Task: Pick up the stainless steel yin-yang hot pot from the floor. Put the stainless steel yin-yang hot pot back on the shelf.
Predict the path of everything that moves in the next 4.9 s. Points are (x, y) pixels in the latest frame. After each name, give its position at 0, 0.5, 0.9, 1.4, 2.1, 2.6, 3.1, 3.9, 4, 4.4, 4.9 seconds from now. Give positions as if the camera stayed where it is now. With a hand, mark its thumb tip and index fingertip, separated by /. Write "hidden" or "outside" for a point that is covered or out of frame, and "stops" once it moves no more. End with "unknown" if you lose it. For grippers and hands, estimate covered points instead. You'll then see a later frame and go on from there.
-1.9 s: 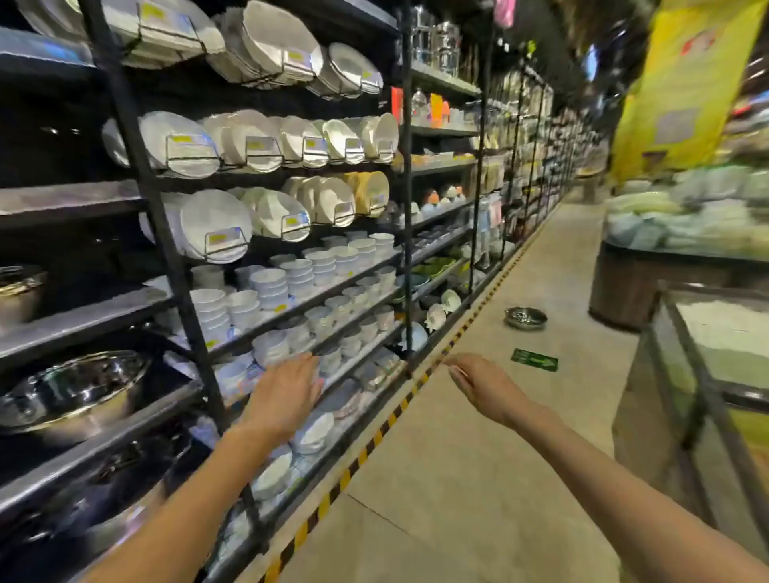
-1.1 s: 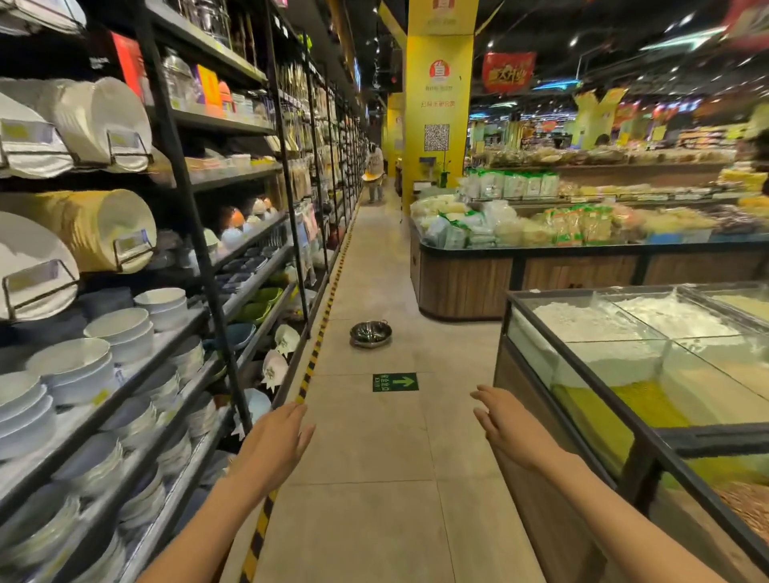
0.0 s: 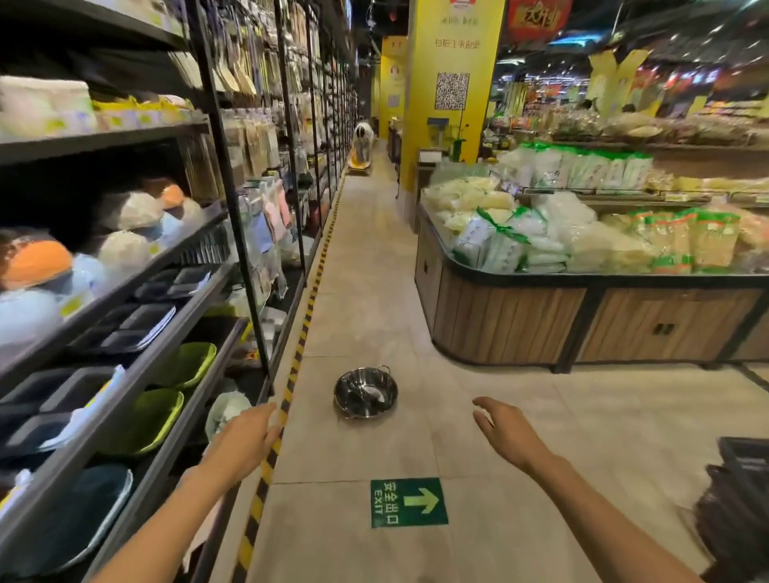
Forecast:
stainless steel divided hot pot: (365, 393) (365, 393) (365, 393) (365, 393) (363, 395) (363, 394) (359, 341) (342, 262) (333, 266) (298, 305) (309, 492)
left hand: (282, 420)/(279, 408) (314, 306)/(312, 305) (319, 300)/(316, 302) (332, 380)/(327, 375) (339, 392)/(339, 383) (345, 395)/(339, 380) (333, 346)/(328, 330) (307, 270)/(296, 253) (300, 276)/(286, 262) (289, 329)/(247, 329) (380, 536)/outside
right hand: (475, 412)/(474, 402) (428, 312)/(429, 311) (404, 310)/(406, 312) (392, 381)/(395, 378) (387, 393)/(391, 383) (384, 398)/(392, 382) (385, 342)/(390, 326) (374, 260)/(373, 243) (365, 262)/(360, 243) (321, 284)/(296, 265) (282, 428)/(226, 431)

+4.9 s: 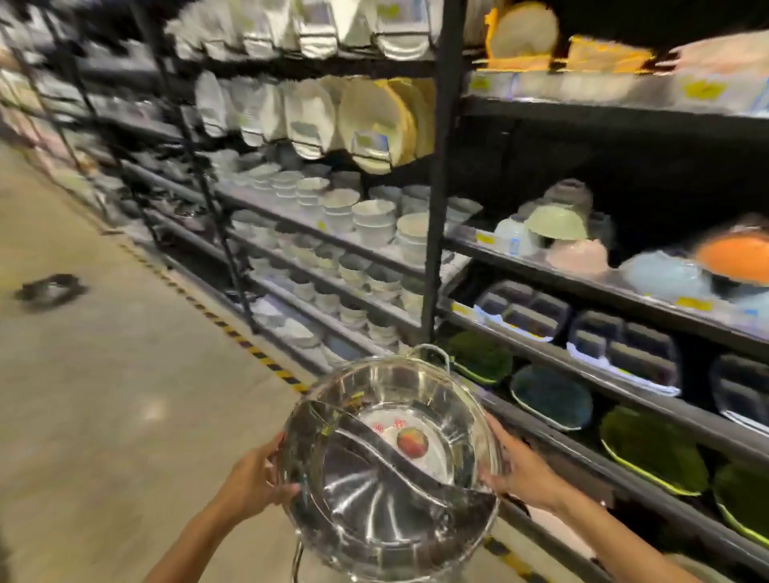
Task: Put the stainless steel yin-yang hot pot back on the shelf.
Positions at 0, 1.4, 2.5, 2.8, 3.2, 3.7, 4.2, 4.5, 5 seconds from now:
stainless steel divided hot pot: (392, 466) (47, 296) (3, 199) (31, 193) (70, 171) (88, 184) (110, 204) (132, 234) (165, 264)
left hand: (305, 488)/(297, 425) outside outside (5, 215)/(5, 204) (64, 188)/(77, 181) (90, 198)/(107, 190) (112, 214)/(131, 209) (136, 245)/(151, 240) (168, 267)/(178, 259)
right hand: (484, 484)/(483, 411) (133, 299)/(135, 272) (69, 215)/(75, 199) (94, 216)/(106, 204) (104, 196)/(131, 192) (114, 213)/(139, 209) (126, 235)/(148, 231) (146, 257)/(168, 256) (188, 286)/(203, 278)

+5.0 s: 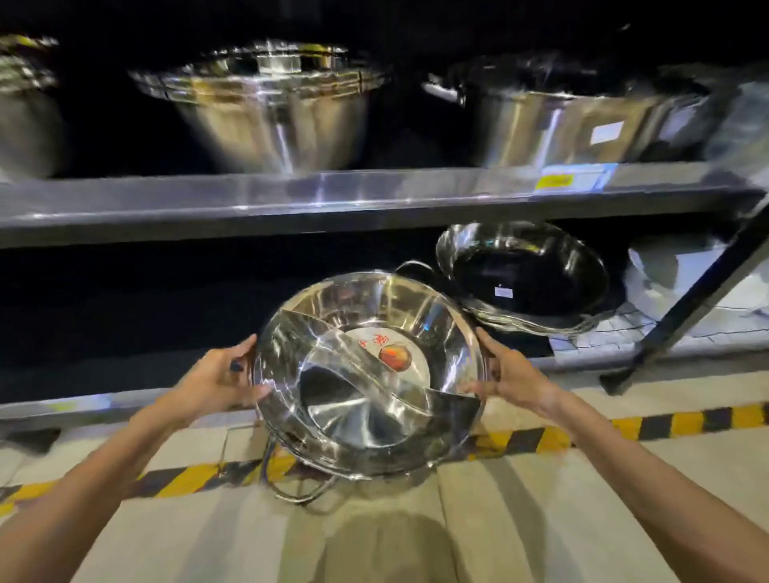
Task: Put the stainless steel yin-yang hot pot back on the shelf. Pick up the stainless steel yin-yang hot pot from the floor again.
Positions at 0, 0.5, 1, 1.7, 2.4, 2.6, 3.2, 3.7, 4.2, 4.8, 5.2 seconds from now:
stainless steel divided hot pot: (370, 374) (331, 308) (328, 299) (330, 296) (317, 300) stops
left hand: (266, 395)/(258, 338) (248, 328)/(235, 293) (255, 318)/(249, 289) (269, 312)/(253, 281) (141, 333)/(135, 334) outside unknown
right hand: (468, 391)/(475, 329) (417, 315)/(417, 282) (399, 300)/(405, 267) (399, 300)/(408, 273) (336, 297)/(348, 306) (179, 260)/(192, 266) unknown

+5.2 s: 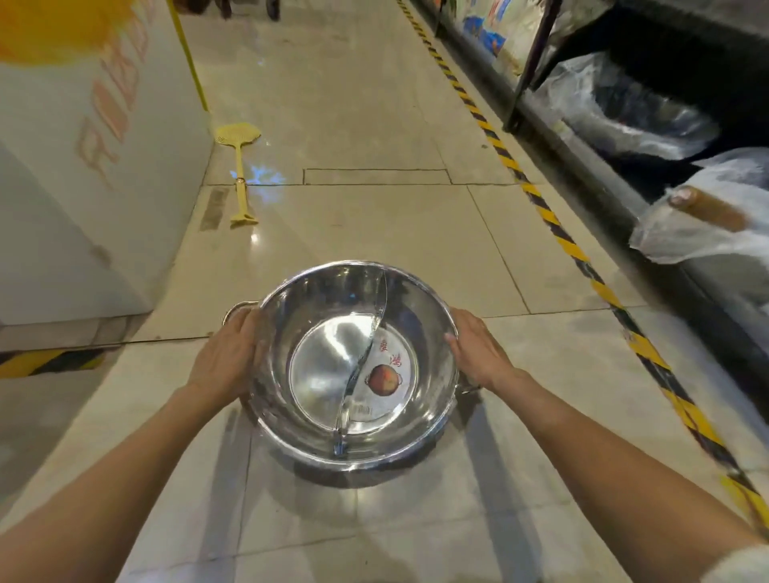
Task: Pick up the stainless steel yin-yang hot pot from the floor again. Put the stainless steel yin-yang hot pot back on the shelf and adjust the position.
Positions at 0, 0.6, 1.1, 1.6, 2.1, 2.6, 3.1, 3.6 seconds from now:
stainless steel divided hot pot: (352, 364) (352, 364) (352, 365) (354, 364) (449, 337) hidden hidden hidden
left hand: (267, 341)/(266, 311) (251, 359)/(246, 327) (253, 351)/(249, 318) (270, 380)/(267, 328) (337, 333)/(358, 249) outside unknown
right hand: (446, 333)/(445, 311) (449, 353)/(450, 313) (451, 355)/(454, 315) (443, 371)/(465, 315) (576, 393)/(613, 302) unknown

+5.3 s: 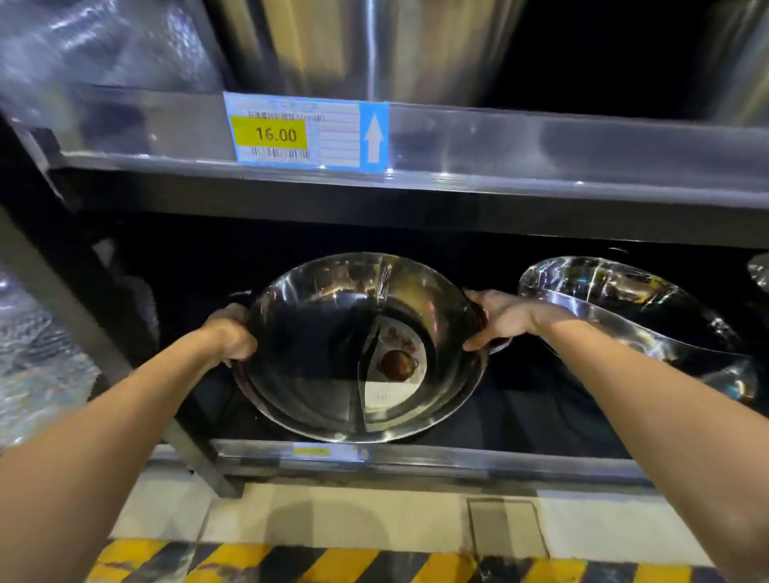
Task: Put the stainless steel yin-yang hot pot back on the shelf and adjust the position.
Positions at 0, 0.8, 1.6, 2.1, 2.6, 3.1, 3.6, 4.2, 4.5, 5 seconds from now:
stainless steel divided hot pot: (637, 322) (637, 322) (637, 322) (637, 322) (637, 322) (637, 322) (637, 322) (648, 339) (662, 344) (647, 350)
stainless steel divided hot pot: (362, 346) (361, 332) (361, 330) (360, 327) (355, 319) stops
left hand: (258, 346)/(251, 321) (267, 342)/(236, 307) (291, 375)/(250, 323) (290, 371)/(251, 323) (287, 357)/(257, 316) (291, 343)/(258, 299) (553, 351)/(514, 338) (580, 370)/(547, 367) (605, 364)/(572, 365) (614, 399)/(568, 372)
right hand: (465, 349)/(454, 306) (462, 365)/(480, 358) (437, 393)/(450, 340) (442, 387)/(481, 320) (435, 371)/(472, 311) (464, 360)/(491, 314) (737, 431)/outside (728, 407)/(738, 418) outside (763, 391)/outside

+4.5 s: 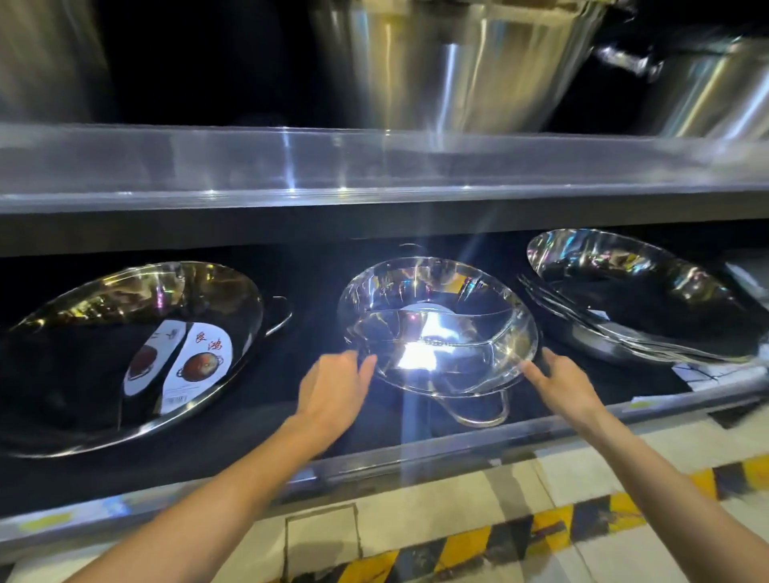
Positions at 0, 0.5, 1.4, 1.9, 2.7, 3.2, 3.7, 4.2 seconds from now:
stainless steel divided hot pot: (437, 327) (425, 335) (428, 343) (421, 339) (418, 319) stops
left hand: (371, 357)/(355, 362) (375, 390)/(349, 371) (389, 393)/(373, 376) (350, 367)/(333, 347) (384, 380)/(346, 321) (391, 379)/(333, 316) (390, 375)/(334, 313) (391, 372)/(330, 311)
right hand: (519, 362)/(534, 358) (515, 355)/(529, 336) (526, 400)/(547, 368) (508, 377)/(502, 351) (495, 368)/(491, 318) (496, 366)/(495, 318) (492, 364)/(497, 314) (492, 358)/(499, 308)

